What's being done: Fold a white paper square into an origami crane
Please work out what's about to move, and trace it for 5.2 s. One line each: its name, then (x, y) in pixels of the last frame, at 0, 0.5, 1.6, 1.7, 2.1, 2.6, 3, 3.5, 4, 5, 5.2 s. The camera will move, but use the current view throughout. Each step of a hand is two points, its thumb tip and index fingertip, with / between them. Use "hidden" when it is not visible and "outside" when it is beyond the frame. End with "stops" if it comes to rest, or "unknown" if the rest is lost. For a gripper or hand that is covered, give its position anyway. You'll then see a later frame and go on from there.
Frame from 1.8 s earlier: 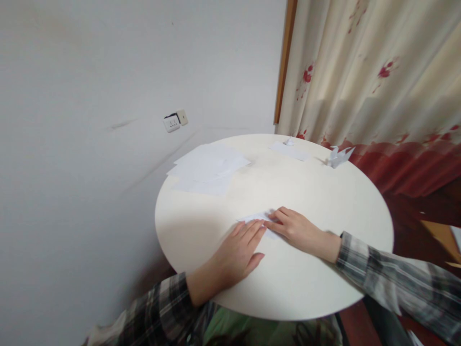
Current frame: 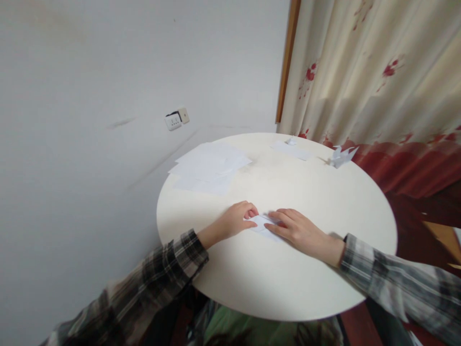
white folded origami paper: (267, 226) (270, 229) (271, 230) (271, 230) (271, 231) (269, 229) (268, 227) (268, 227) (270, 220) (270, 215) (271, 215)
left hand: (254, 225)/(256, 217) (258, 227)/(259, 226) (261, 230)/(261, 227) (260, 229)/(260, 227) (259, 227)/(259, 227) (256, 226)/(260, 227) (255, 225)/(257, 227) (252, 223)/(256, 226) (246, 225)/(250, 226) (239, 219)/(245, 217) (246, 223)/(252, 219)
right hand: (277, 231)/(266, 227) (275, 222)/(268, 212) (268, 226)/(264, 219) (269, 225)/(264, 219) (269, 224)/(264, 220) (270, 224)/(262, 219) (266, 226)/(259, 221) (272, 225)/(269, 225) (276, 233)/(267, 229) (287, 238)/(268, 225) (285, 238)/(268, 224)

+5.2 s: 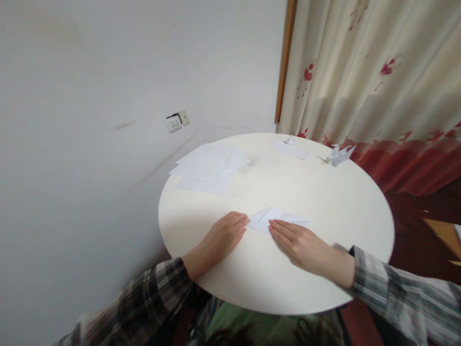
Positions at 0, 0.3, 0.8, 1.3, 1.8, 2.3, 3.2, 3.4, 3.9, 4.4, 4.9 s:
white folded origami paper: (271, 220) (268, 224) (269, 240) (272, 235) (268, 215) (265, 230) (268, 231) (267, 229) stops
left hand: (245, 229)/(251, 225) (249, 236)/(258, 230) (260, 233)/(258, 222) (260, 230)/(249, 192) (265, 211)/(261, 213) (258, 232)/(261, 237) (269, 246)/(267, 250) (266, 238)/(263, 244) (262, 237)/(259, 242) stops
right hand: (286, 244)/(268, 230) (287, 236)/(273, 231) (282, 230)/(272, 225) (273, 227)/(269, 211) (276, 209)/(277, 202) (280, 242)/(273, 246) (273, 239)/(279, 245) (272, 233)/(280, 241) (272, 231)/(279, 236) stops

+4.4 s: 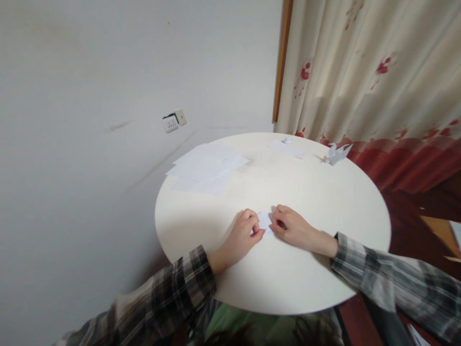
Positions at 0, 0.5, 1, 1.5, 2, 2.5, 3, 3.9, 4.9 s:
white folded origami paper: (265, 222) (264, 222) (267, 224) (274, 235) (274, 236) (273, 236) (272, 240) (267, 229) (266, 227)
left hand: (261, 231)/(257, 235) (260, 230)/(256, 234) (261, 234)/(268, 235) (262, 246)/(275, 246) (249, 256)/(267, 252) (251, 260)/(266, 251) (258, 244)/(265, 242) (261, 242)/(269, 232) (262, 226)/(259, 233)
right hand: (272, 226)/(278, 230) (270, 225)/(277, 228) (272, 229)/(274, 226) (283, 248)/(280, 235) (290, 245)/(284, 233) (293, 245)/(285, 234) (269, 225)/(260, 225) (274, 240)/(274, 241) (271, 224)/(275, 231)

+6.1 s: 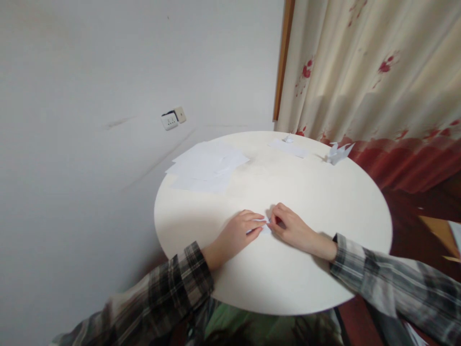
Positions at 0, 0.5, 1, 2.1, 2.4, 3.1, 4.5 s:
left hand: (262, 228)/(269, 226) (263, 231)/(269, 226) (263, 231)/(268, 226) (255, 234)/(266, 225) (251, 232)/(262, 222) (257, 235)/(266, 220) (263, 226)/(264, 231)
right hand: (270, 224)/(274, 228) (272, 225)/(276, 228) (273, 226)/(277, 229) (283, 239)/(267, 232) (288, 237)/(273, 229) (274, 246)/(263, 223) (269, 232)/(266, 234)

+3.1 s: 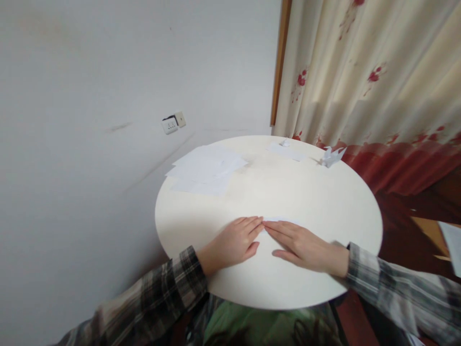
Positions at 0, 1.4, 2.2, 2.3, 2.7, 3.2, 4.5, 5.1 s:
white folded origami paper: (268, 225) (266, 238) (264, 233) (265, 233) (264, 234) (263, 235) (276, 238) (274, 202)
left hand: (256, 244)/(266, 228) (263, 235)/(264, 240) (260, 239)/(264, 237) (260, 240)/(264, 238) (261, 240)/(266, 233) (262, 236)/(265, 236) (267, 240)/(268, 239) (276, 190)/(276, 202)
right hand: (276, 257)/(263, 232) (270, 242)/(266, 243) (273, 240)/(265, 236) (274, 241)/(264, 237) (274, 240)/(265, 237) (273, 238)/(266, 240) (274, 234)/(273, 231) (275, 195)/(283, 204)

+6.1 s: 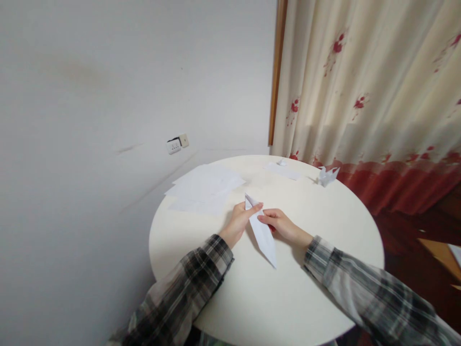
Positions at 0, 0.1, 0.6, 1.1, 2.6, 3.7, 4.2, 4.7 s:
white folded origami paper: (261, 229) (261, 229) (262, 238) (266, 214) (265, 216) (264, 212) (264, 212) (262, 193)
left hand: (263, 205)/(262, 208) (262, 203)/(261, 207) (248, 191)/(256, 204) (270, 213)/(270, 218) (264, 210)/(263, 209) (263, 204)/(257, 208) (263, 207)/(261, 205) (260, 203)/(264, 197)
right hand: (258, 219)/(265, 226) (257, 219)/(265, 226) (258, 227)/(270, 233) (267, 203)/(274, 214) (267, 204)/(268, 214) (267, 204)/(273, 206) (268, 205)/(273, 205) (267, 205)/(262, 194)

